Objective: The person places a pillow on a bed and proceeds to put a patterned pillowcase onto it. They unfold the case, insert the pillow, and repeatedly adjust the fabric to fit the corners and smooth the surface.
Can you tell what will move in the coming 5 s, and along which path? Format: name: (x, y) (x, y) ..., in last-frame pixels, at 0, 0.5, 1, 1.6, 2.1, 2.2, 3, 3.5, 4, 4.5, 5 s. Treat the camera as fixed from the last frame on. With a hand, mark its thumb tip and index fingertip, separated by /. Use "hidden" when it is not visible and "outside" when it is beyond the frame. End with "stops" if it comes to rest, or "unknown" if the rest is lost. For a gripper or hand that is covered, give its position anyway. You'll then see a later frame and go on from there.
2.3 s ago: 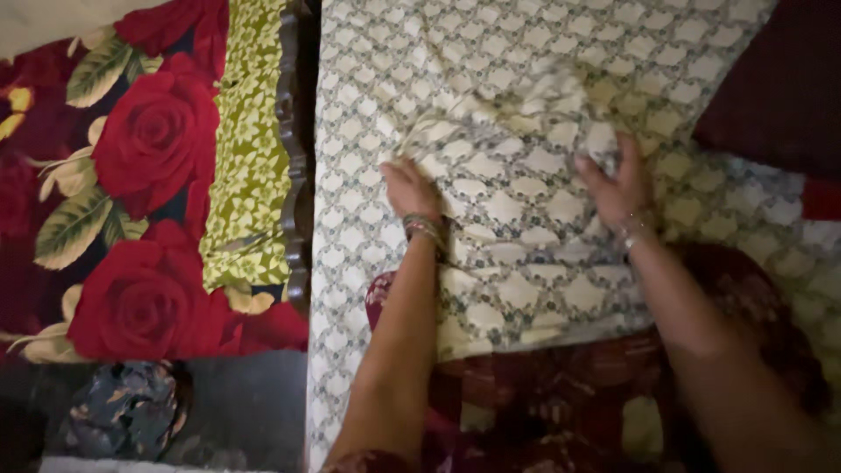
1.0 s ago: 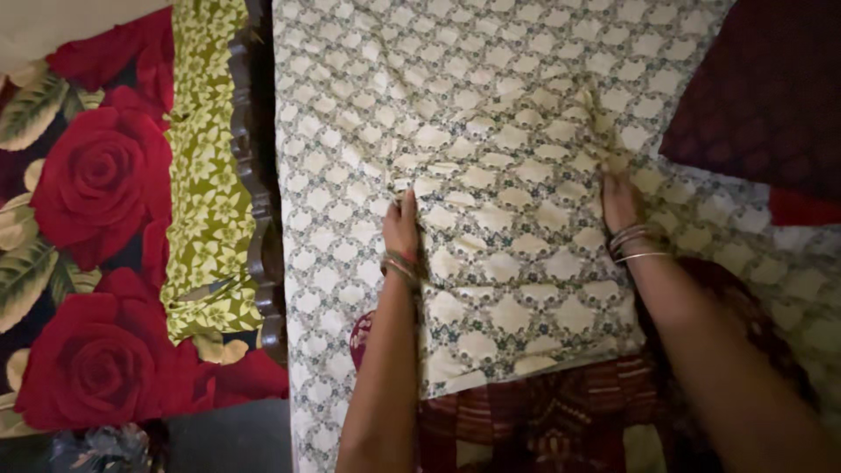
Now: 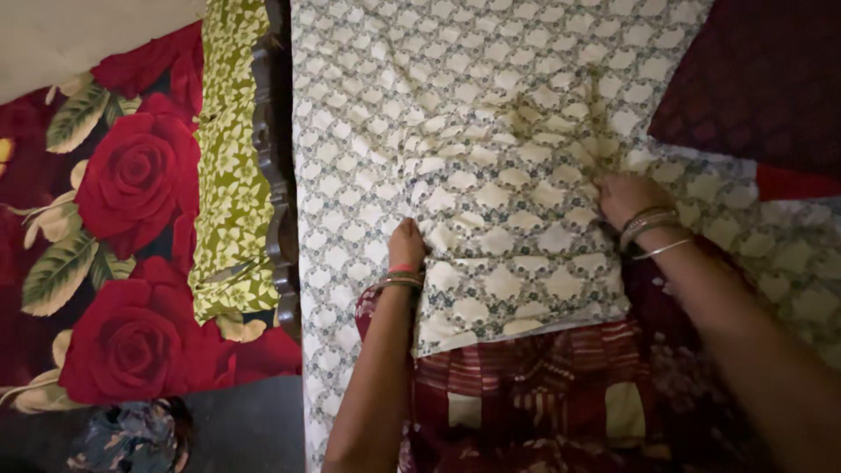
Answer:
white floral patterned pillowcase: (510, 226) (504, 226) (509, 219) (491, 208) (497, 204) (498, 203) (511, 211) (517, 230) (522, 209) (520, 227) (523, 242)
red checkered pillow: (528, 378) (525, 378) (524, 374) (515, 358) (522, 353) (524, 349) (528, 371) (542, 390) (540, 378) (540, 376) (548, 376)
left hand: (415, 221)/(417, 230) (421, 227)/(421, 234) (446, 232)/(444, 228) (436, 239)/(430, 239) (436, 205)/(421, 202) (433, 214)/(426, 211) (414, 197)/(411, 199) (418, 177)/(434, 179) (428, 150)/(449, 150) (419, 206)/(434, 211) (442, 210)/(458, 217)
right hand: (607, 188)/(605, 192) (573, 192)/(587, 169) (554, 213)/(563, 195) (537, 234)/(546, 239) (559, 197)/(570, 193) (570, 207)/(579, 207) (589, 176)/(592, 182) (605, 121)/(589, 130) (584, 100)/(568, 117) (600, 135)/(590, 148) (586, 170)/(588, 178)

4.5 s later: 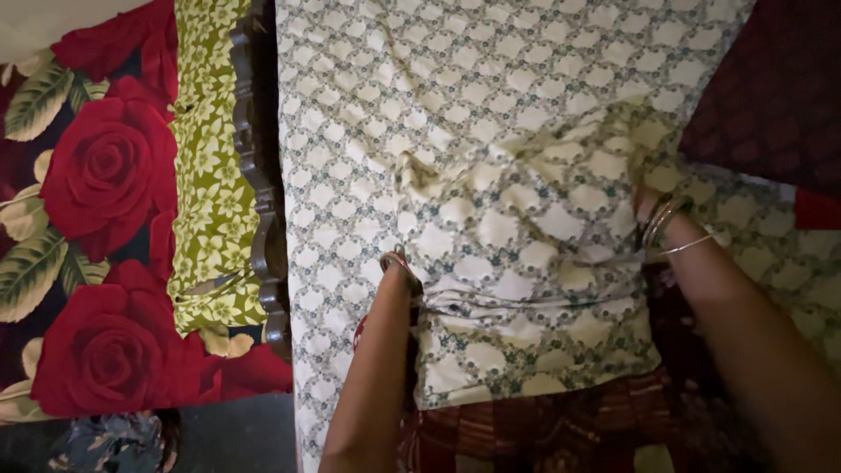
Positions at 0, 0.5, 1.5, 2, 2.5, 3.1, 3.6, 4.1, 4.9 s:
white floral patterned pillowcase: (528, 260) (530, 277) (508, 259) (502, 223) (514, 225) (526, 241) (528, 249) (530, 256) (537, 268)
red checkered pillow: (545, 428) (553, 428) (530, 419) (537, 384) (542, 386) (545, 400) (553, 427) (567, 430) (557, 444)
left hand: (419, 234)/(434, 238) (443, 239)/(460, 246) (425, 257)/(417, 246) (436, 243)/(408, 229) (472, 263)/(450, 227) (473, 293)/(468, 276) (559, 404)/(548, 312) (538, 350)/(549, 328) (554, 349)/(554, 330)
right hand: (620, 164)/(607, 176) (603, 202)/(603, 208) (595, 220)/(606, 216) (600, 218)/(609, 204) (611, 256)/(615, 220) (607, 301)/(612, 290) (569, 335)/(581, 319) (614, 369)/(628, 330) (623, 355)/(630, 334)

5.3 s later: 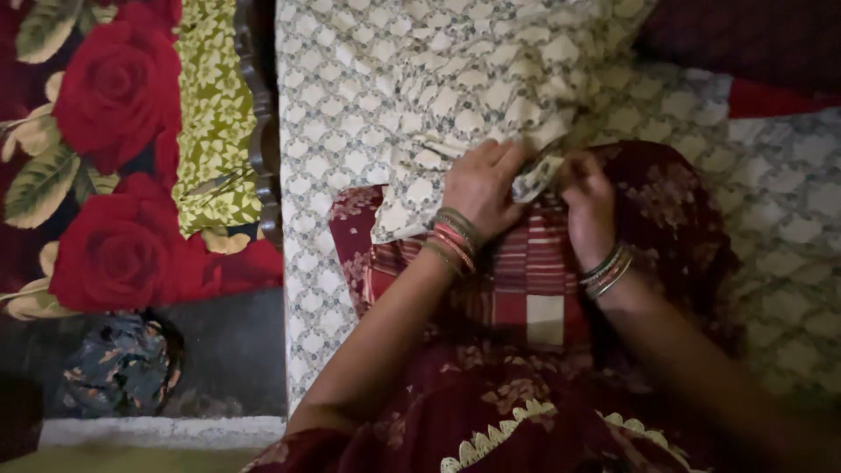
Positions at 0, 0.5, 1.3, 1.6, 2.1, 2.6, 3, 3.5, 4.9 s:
white floral patterned pillowcase: (486, 105) (489, 109) (487, 82) (483, 87) (489, 118) (492, 102) (503, 104) (504, 99) (507, 123)
red checkered pillow: (506, 279) (519, 269) (512, 255) (509, 262) (509, 282) (505, 265) (506, 282) (491, 247) (496, 291)
left hand: (520, 192)/(524, 143) (526, 166)/(497, 142) (498, 119)/(486, 84) (499, 144)/(498, 98) (535, 215)/(548, 198) (472, 183)/(469, 162) (472, 183)/(477, 171) (416, 177)/(422, 166) (456, 235)/(437, 198)
right hand: (562, 166)/(556, 153) (531, 142)/(523, 124) (539, 181)/(535, 165) (529, 198)/(542, 160) (565, 220)/(560, 181) (530, 189)/(532, 178) (505, 216)/(506, 174) (515, 175)/(501, 166) (487, 222)/(460, 216)

